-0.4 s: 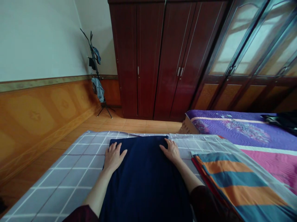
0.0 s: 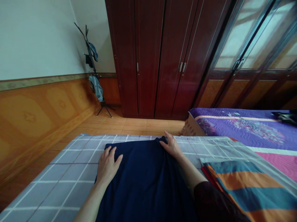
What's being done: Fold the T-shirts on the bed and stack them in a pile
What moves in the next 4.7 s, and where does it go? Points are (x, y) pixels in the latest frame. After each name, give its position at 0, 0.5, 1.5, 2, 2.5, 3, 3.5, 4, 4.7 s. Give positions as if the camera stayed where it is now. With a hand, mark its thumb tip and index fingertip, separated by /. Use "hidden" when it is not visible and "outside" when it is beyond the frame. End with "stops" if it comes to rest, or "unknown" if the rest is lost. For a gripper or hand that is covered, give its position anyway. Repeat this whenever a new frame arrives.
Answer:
navy blue T-shirt: (143, 191) (140, 192) (141, 192) (136, 190) (133, 188) (132, 189) (133, 189) (133, 191) (135, 191)
left hand: (119, 154)/(115, 147) (107, 152)/(106, 152) (105, 147)/(105, 143) (108, 146)/(106, 146) (108, 145)/(106, 144) (103, 145)/(104, 143) (106, 148)/(104, 144) unknown
right hand: (162, 140)/(165, 132) (165, 140)/(167, 142) (168, 140)/(167, 141) (166, 140)/(167, 141) (168, 138)/(168, 141) (169, 142)/(171, 144) (174, 137)/(173, 139) (170, 139)/(171, 142) (142, 155)/(144, 141)

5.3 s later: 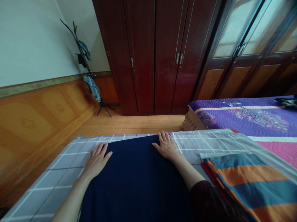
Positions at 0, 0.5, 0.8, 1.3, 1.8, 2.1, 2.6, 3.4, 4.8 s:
navy blue T-shirt: (137, 187) (137, 187) (137, 187) (137, 187) (137, 218) outside outside outside outside
left hand: (111, 153)/(108, 143) (128, 160)/(128, 148) (112, 154)/(109, 144) (112, 152)/(109, 143) (138, 175)/(140, 156) (184, 201)/(178, 175) (187, 202)/(180, 175) (195, 196)/(188, 169) (187, 154)/(174, 139)
right hand: (152, 144)/(159, 133) (134, 164)/(136, 147) (153, 143)/(158, 133) (158, 146)/(162, 134) outside outside outside outside/(189, 218) outside/(182, 218)

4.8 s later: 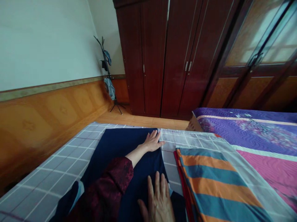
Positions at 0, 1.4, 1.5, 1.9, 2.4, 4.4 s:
navy blue T-shirt: (128, 173) (120, 180) (120, 179) (121, 178) (106, 182) hidden
left hand: (164, 142)/(159, 132) (62, 192)/(62, 195) (66, 196)/(67, 193) (54, 197)/(54, 200) (34, 209)/(30, 218) unknown
right hand: (140, 198)/(148, 178) (144, 200)/(144, 179) (143, 200)/(143, 179) (144, 199)/(143, 178) outside/(114, 193) outside/(78, 187)

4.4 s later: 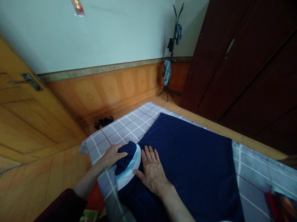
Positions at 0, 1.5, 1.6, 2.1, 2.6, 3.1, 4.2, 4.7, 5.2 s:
right hand: (133, 170)/(141, 151) (155, 154)/(152, 152) (155, 153)/(152, 151) (156, 151)/(153, 150) (154, 154)/(153, 152) (155, 154)/(153, 153) (143, 159)/(141, 149) (142, 161)/(140, 150) (143, 162)/(140, 150)

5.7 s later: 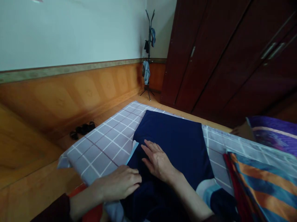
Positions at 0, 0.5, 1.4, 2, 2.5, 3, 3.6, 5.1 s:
navy blue T-shirt: (167, 157) (167, 157) (171, 154) (170, 152) (171, 151) (170, 150) (172, 151) (167, 155)
left hand: (138, 185)/(138, 188) outside (216, 187)/(222, 192) (210, 182)/(213, 180) (207, 180)/(213, 181) (213, 183)/(217, 183) (219, 196)/(241, 196) (198, 182)/(199, 170)
right hand: (147, 159)/(143, 146) (250, 210)/(244, 200) outside/(231, 221) (216, 202)/(216, 190) outside/(220, 203) outside outside outside

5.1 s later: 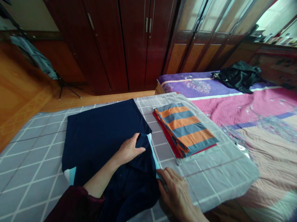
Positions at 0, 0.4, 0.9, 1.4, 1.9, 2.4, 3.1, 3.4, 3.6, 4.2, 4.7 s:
left hand: (144, 147)/(143, 137) (138, 144)/(138, 135) (132, 142)/(136, 133) (130, 141)/(136, 133) (141, 140)/(141, 132) (153, 136)/(153, 137) (150, 138)/(150, 138) (149, 139)/(150, 134) (146, 141)/(146, 135) (142, 133)/(144, 130) (149, 132)/(146, 121)
right hand: (162, 179)/(156, 175) (161, 182)/(156, 173) (156, 190)/(151, 193) (152, 192)/(150, 197) (153, 183)/(155, 182) (156, 189)/(159, 190) (155, 188)/(157, 191) (155, 180)/(156, 183) (155, 178)/(155, 182) (145, 171)/(141, 163) (135, 181)/(132, 157)

